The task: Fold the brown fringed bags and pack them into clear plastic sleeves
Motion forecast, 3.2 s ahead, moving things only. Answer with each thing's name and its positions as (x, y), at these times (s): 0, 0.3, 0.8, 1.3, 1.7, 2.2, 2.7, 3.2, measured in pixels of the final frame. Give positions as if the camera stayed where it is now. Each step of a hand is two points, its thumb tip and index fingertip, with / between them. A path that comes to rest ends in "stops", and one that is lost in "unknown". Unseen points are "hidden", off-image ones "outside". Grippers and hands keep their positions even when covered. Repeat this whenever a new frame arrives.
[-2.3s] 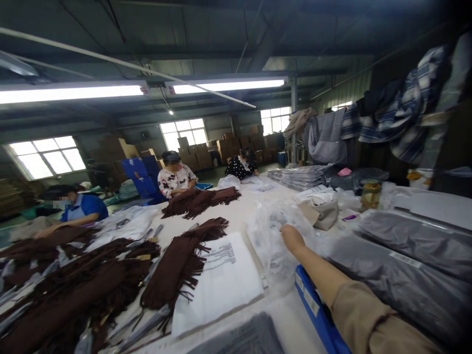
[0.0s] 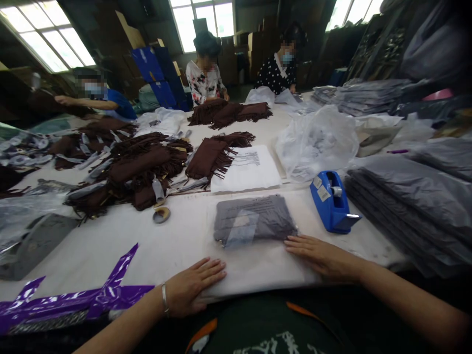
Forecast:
brown bag packed in clear sleeve: (254, 228) (257, 233) (260, 245) (262, 246) (256, 245) (258, 244) stops
left hand: (203, 304)/(228, 273) (214, 278)/(226, 265) (209, 250)/(209, 252) (247, 241)/(246, 242) (247, 241)/(245, 240) (246, 241)/(245, 241) (243, 241)/(244, 242) (242, 242)/(243, 243)
right hand: (310, 272)/(290, 254) (317, 283)/(295, 252) (303, 253)/(306, 261) (311, 244)/(314, 254) (364, 206)/(350, 207) (369, 212)/(358, 209) (358, 227)/(378, 214) (275, 236)/(262, 213)

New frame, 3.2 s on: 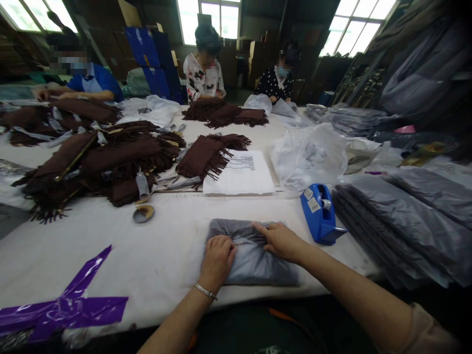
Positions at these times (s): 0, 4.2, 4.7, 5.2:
brown fringed bag: hidden (72, 150) (72, 144) (124, 158)
left hand: (234, 249)/(234, 250) (73, 160)/(64, 157) (59, 151)/(50, 152) (99, 151)/(105, 145)

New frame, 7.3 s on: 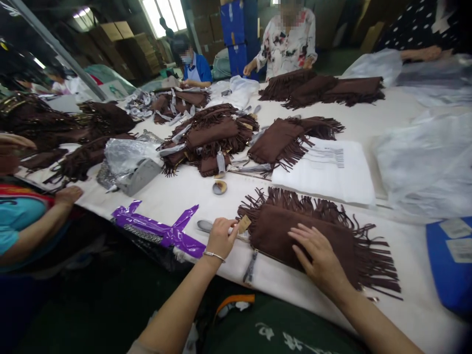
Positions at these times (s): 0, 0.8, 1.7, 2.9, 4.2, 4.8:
brown fringed bag: (304, 241) (305, 246) (307, 244) (312, 244) (262, 210) (311, 245)
left hand: (239, 229)/(239, 225) (258, 271)/(262, 268) (241, 232)/(243, 230) (248, 228)/(267, 234) unknown
right hand: (296, 249)/(289, 234) (270, 275)/(250, 269) (282, 271)/(267, 263) (285, 256)/(267, 237) unknown

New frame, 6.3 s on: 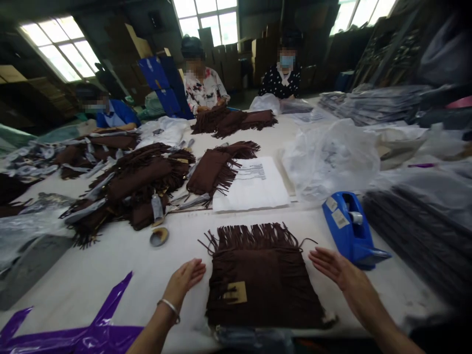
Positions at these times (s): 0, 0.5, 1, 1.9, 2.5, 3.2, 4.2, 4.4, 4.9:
brown fringed bag: (260, 283) (258, 274) (260, 280) (265, 282) (262, 281) (259, 278) stops
clear plastic sleeve: hidden hidden hidden hidden hidden (254, 181) (275, 202) (262, 204) (280, 213)
left hand: (198, 259)/(203, 260) (226, 227)/(235, 236) (246, 242)/(255, 240) (251, 258)/(258, 243) (246, 276)/(254, 262) (245, 199)/(243, 202) (260, 227)/(251, 229) (246, 211)/(239, 218) (249, 210)/(246, 215)
right hand: (330, 257)/(312, 252) (277, 222)/(269, 235) (270, 241)/(259, 237) (308, 247)/(301, 236) (298, 268)/(297, 271) (302, 231)/(298, 227) (263, 225)/(263, 232) (269, 226)/(268, 235) (272, 231)/(270, 243)

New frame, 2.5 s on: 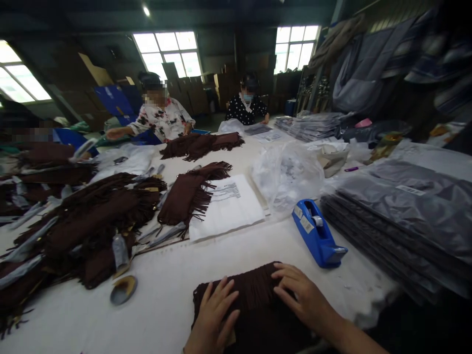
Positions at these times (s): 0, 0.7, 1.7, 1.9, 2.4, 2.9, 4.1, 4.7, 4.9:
brown fringed bag: (251, 310) (248, 306) (248, 306) (248, 306) (248, 306) (248, 306) (258, 321) (262, 326) (262, 327)
clear plastic sleeve: hidden (230, 201) (250, 221) (238, 226) (255, 233) (273, 241) (237, 248) (244, 280) (245, 286)
left hand: (231, 311)/(238, 291) (223, 222)/(222, 225) (240, 250)/(231, 254) (223, 237)/(217, 246) (225, 236)/(223, 242) (237, 259)/(242, 253) (203, 279)/(207, 281) (186, 353)/(193, 340) outside
right hand: (280, 285)/(280, 289) (280, 244)/(276, 240) (242, 247)/(243, 255) (247, 247)/(249, 257) (251, 253)/(251, 266) (264, 255)/(249, 252) unknown

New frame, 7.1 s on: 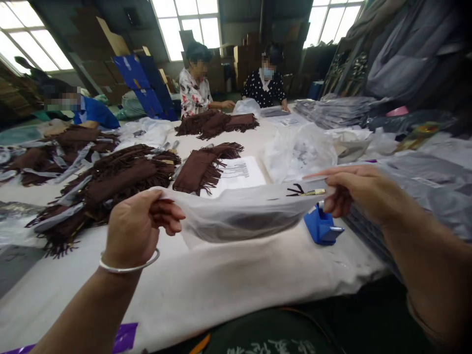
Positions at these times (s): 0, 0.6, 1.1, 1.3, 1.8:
brown fringed bag: (247, 218) (243, 239) stops
clear plastic sleeve: (243, 214) (243, 256) (245, 251) (243, 252) (247, 256)
left hand: (160, 190)/(170, 201) (237, 296)/(241, 308) unknown
right hand: (326, 179)/(307, 180) (296, 291)/(288, 270) (299, 285)/(290, 268) (300, 290)/(291, 271) (306, 294)/(299, 275)

